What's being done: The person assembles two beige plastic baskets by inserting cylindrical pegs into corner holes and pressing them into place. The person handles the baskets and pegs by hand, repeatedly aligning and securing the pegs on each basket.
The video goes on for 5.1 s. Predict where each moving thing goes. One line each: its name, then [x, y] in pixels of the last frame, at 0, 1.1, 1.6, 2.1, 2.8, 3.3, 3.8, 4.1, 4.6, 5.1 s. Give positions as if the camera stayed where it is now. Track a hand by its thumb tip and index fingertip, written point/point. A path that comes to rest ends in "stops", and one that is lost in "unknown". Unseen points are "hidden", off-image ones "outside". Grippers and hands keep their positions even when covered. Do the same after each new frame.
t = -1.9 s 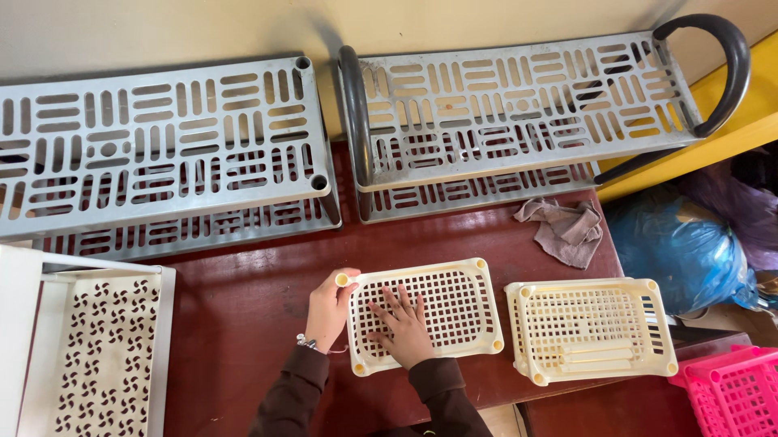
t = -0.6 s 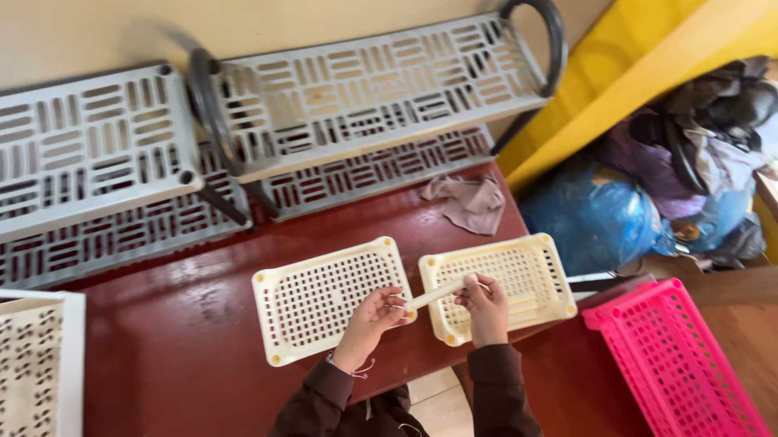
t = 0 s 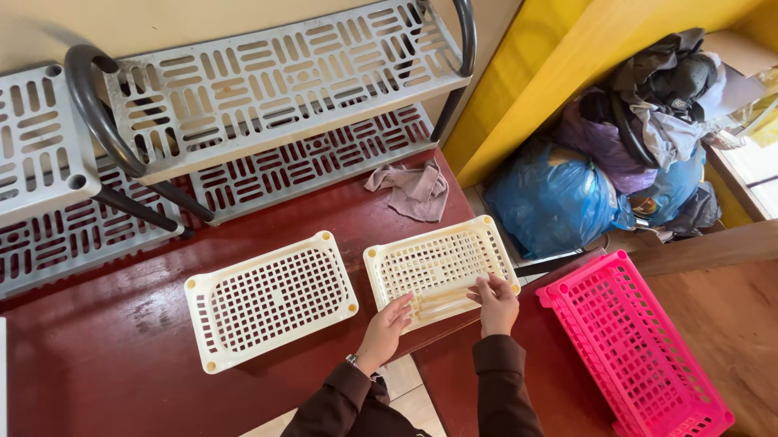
cream perforated plastic basket: [274, 300] [274, 300] [277, 301] [288, 297] [272, 290] [271, 287] stops
long cream plastic peg: [445, 293] [432, 254] stops
left hand: [407, 316]/[413, 293] [258, 319]/[257, 300] [197, 349]/[195, 330] [226, 362]/[217, 328] [217, 357]/[213, 346] [216, 354]/[208, 351] [209, 354]/[210, 343] [210, 351]/[196, 347] stops
right hand: [482, 279]/[485, 273] [384, 275]/[381, 274] [256, 346]/[257, 330] [238, 371]/[223, 353] [218, 359]/[206, 339] [212, 358]/[202, 337] stops

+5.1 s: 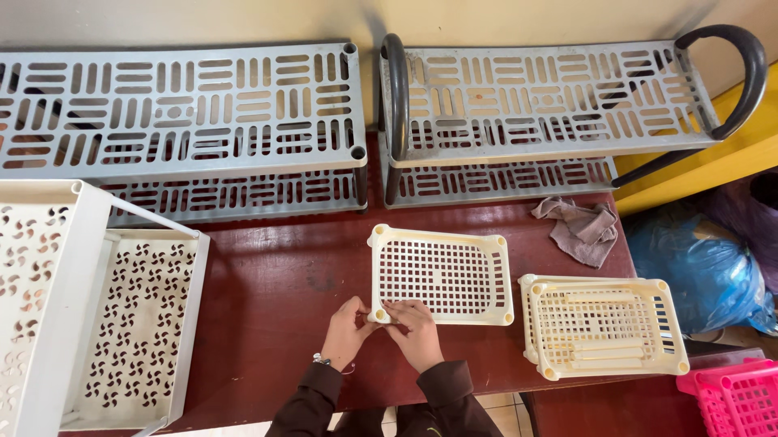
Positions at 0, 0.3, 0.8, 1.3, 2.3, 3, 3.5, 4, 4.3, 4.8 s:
short cream plastic peg: hidden hidden hidden hidden [400, 297] [440, 289] [464, 292] stops
left hand: [378, 321]/[363, 313] [373, 320]/[378, 308] [371, 320]/[373, 311] [373, 324]/[377, 307] [398, 309]/[389, 275] [437, 323]/[433, 307] [445, 330]/[451, 325] [446, 330]/[451, 328] [445, 327]/[452, 323] [444, 323]/[451, 320]
right hand: [386, 325]/[384, 304] [387, 324]/[384, 303] [387, 325]/[384, 303] [386, 325]/[384, 304] [386, 337]/[383, 321] [491, 315]/[492, 306] [508, 326]/[511, 303] [508, 323]/[501, 303] [515, 315]/[503, 304] [516, 305]/[499, 304]

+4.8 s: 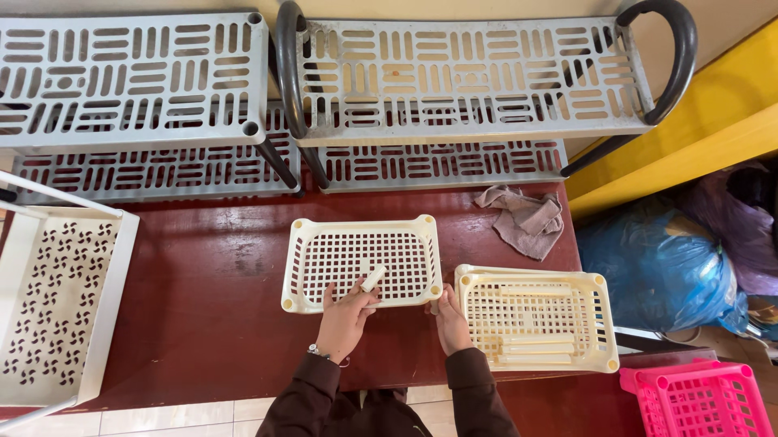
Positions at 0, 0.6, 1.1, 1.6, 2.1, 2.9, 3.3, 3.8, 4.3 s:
right hand: [444, 290]/[428, 289] [446, 291]/[430, 290] [438, 293]/[433, 285] [444, 290]/[431, 290] [427, 301]/[434, 292] stops

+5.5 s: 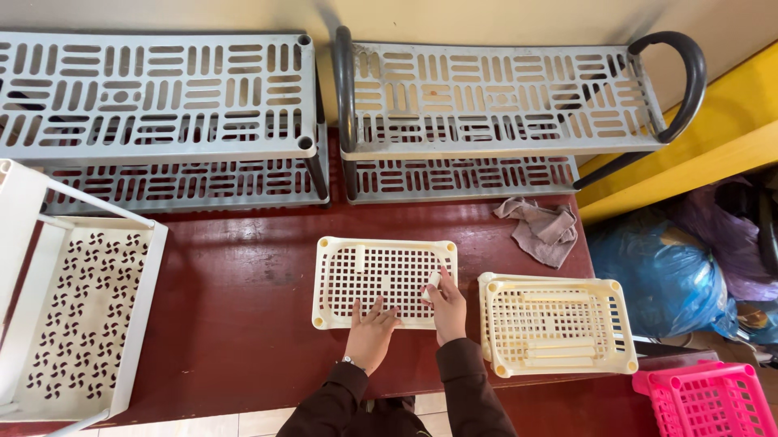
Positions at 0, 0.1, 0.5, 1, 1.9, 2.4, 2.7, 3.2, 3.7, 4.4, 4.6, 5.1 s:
cream perforated plastic basket: [385, 284] [386, 283] [384, 284] [381, 283] [394, 269] [391, 272] stops
short cream plastic peg: [430, 286] [423, 282] [391, 243] stops
left hand: [388, 325]/[396, 321] [387, 326]/[395, 321] [389, 329]/[393, 320] [318, 287]/[302, 258] [318, 273]/[320, 251] [323, 263]/[321, 244] [320, 259]/[325, 246] [318, 258]/[321, 246] [324, 257]/[320, 244] [319, 259]/[313, 254] [316, 258]/[324, 246] [321, 257]/[322, 249]
right hand: [431, 285]/[440, 267] [429, 284]/[440, 266] [444, 288]/[458, 263] [447, 288]/[454, 261] [336, 321]/[339, 285] [335, 330]/[337, 293] stops

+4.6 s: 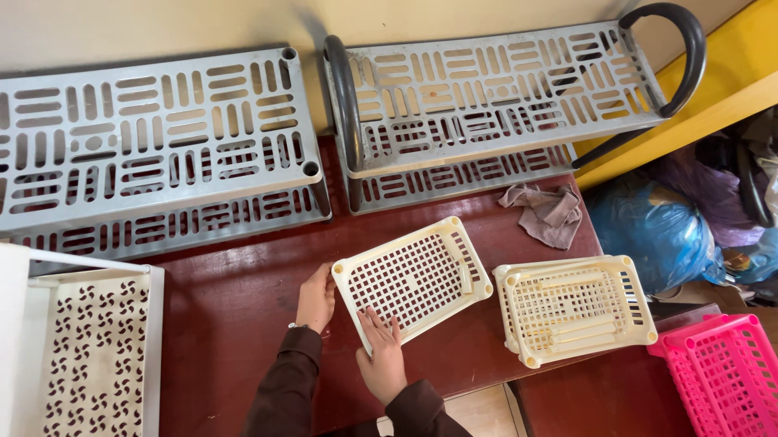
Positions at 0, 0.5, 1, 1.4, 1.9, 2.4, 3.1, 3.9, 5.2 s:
cream perforated plastic basket: [411, 282] [410, 283] [410, 285] [410, 283] [412, 284] [410, 282] [407, 281] [392, 293] [413, 295]
short cream plastic peg: hidden hidden hidden [327, 281] [329, 281] [318, 261] [377, 257] stops
left hand: [332, 279]/[339, 266] [336, 277]/[335, 268] [335, 278]/[330, 271] [335, 279]/[326, 275] [335, 280]/[332, 270] [326, 270]/[313, 250] [348, 294]/[327, 266] [347, 294]/[310, 274] [450, 340]/[464, 310]
right hand: [364, 349]/[360, 315] [363, 349]/[359, 314] [365, 350]/[361, 316] [366, 350]/[362, 316] [366, 349]/[362, 314] [360, 348]/[357, 313] [348, 344]/[353, 309] [454, 302]/[457, 290] [487, 275]/[479, 255]

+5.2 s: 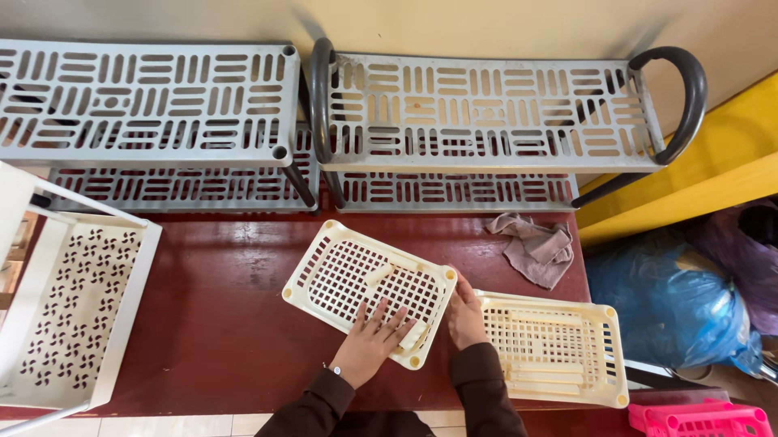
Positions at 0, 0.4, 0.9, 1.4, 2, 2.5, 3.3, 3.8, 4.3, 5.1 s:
left hand: [395, 344]/[412, 317] [381, 339]/[408, 315] [378, 334]/[406, 311] [385, 332]/[408, 309] [384, 330]/[408, 308] [389, 332]/[407, 306] [387, 331]/[405, 306] [388, 335]/[404, 308] [382, 330]/[402, 307] [378, 327]/[395, 306]
right hand: [450, 290]/[448, 269] [461, 276]/[454, 265] [461, 271]/[452, 270] [467, 270]/[451, 269] [463, 270]/[454, 264] [467, 266]/[446, 267] [464, 269]/[450, 263] [458, 266]/[451, 250] [448, 263]/[442, 258] [448, 281]/[456, 266]

